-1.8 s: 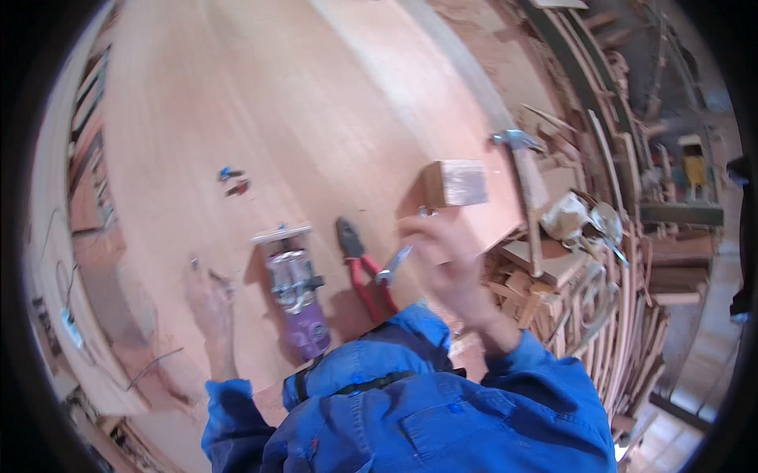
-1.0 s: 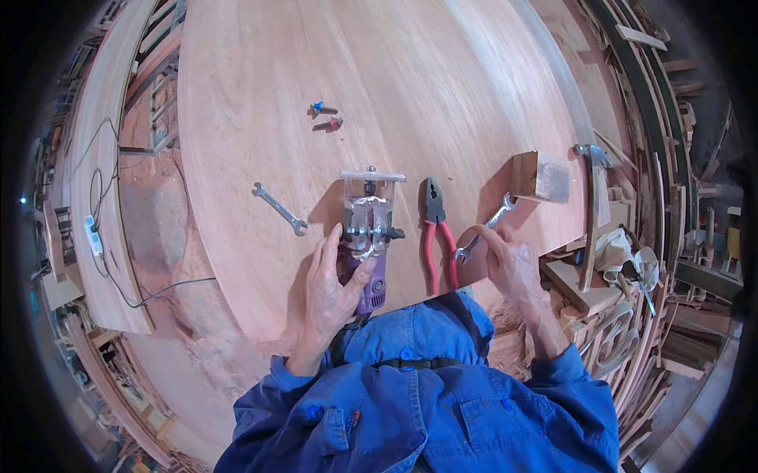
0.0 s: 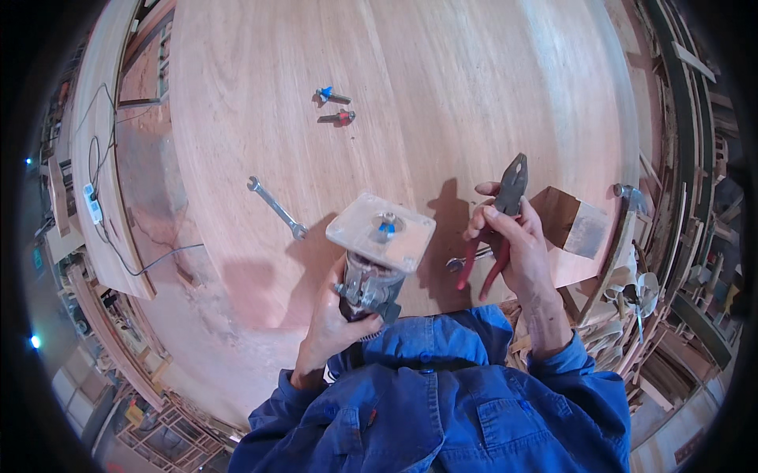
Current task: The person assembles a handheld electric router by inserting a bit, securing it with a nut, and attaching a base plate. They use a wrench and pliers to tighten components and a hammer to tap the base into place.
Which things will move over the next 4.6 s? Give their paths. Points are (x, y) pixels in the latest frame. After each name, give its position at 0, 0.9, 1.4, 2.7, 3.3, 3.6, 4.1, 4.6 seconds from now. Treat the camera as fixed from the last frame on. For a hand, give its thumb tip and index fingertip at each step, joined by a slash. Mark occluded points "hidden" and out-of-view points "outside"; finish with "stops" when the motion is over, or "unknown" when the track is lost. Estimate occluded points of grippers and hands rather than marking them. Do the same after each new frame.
purple handheld router with clear base: (374, 272) (342, 317) (363, 336) (378, 356) (368, 394) (372, 376) (374, 379) (375, 387)
red-handled pliers: (500, 219) (468, 210) stops
claw hammer with wooden handle: (624, 227) (624, 227) (653, 241) (534, 355) (511, 408) (515, 426) (511, 418) (445, 423)
left hand: (381, 318)/(354, 254) (337, 355)/(316, 285) (371, 352)/(368, 285) (386, 371)/(389, 308) (371, 401)/(377, 325) (371, 391)/(382, 316) (377, 394)/(381, 325) (380, 400)/(387, 325)
right hand: (497, 204)/(485, 184) (614, 215)/(626, 204) (640, 241)/(643, 240) (530, 338)/(533, 308) (499, 385)/(517, 327) (507, 423)/(535, 360) (499, 402)/(513, 350) (442, 386)/(447, 324)

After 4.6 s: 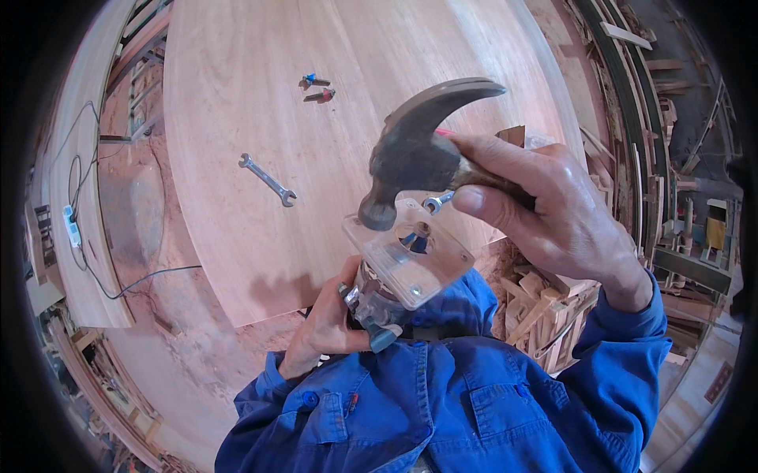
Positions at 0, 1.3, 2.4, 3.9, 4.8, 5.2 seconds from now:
purple handheld router with clear base: (391, 286) (380, 274) (355, 277) (382, 272) (399, 247) (395, 228)
claw hammer with wooden handle: (471, 173) (537, 170) (487, 220) (505, 262) stops
left hand: (396, 336)/(385, 258) (379, 322)/(364, 246) (307, 273)/(375, 252) (373, 322)/(364, 246) (403, 286)/(376, 244) (400, 270)/(366, 230)
right hand: (457, 208)/(440, 143) (521, 194)/(512, 151) (473, 231)/(480, 219) (401, 216)/(414, 202) (442, 158)/(439, 156) (427, 118)/(439, 148)

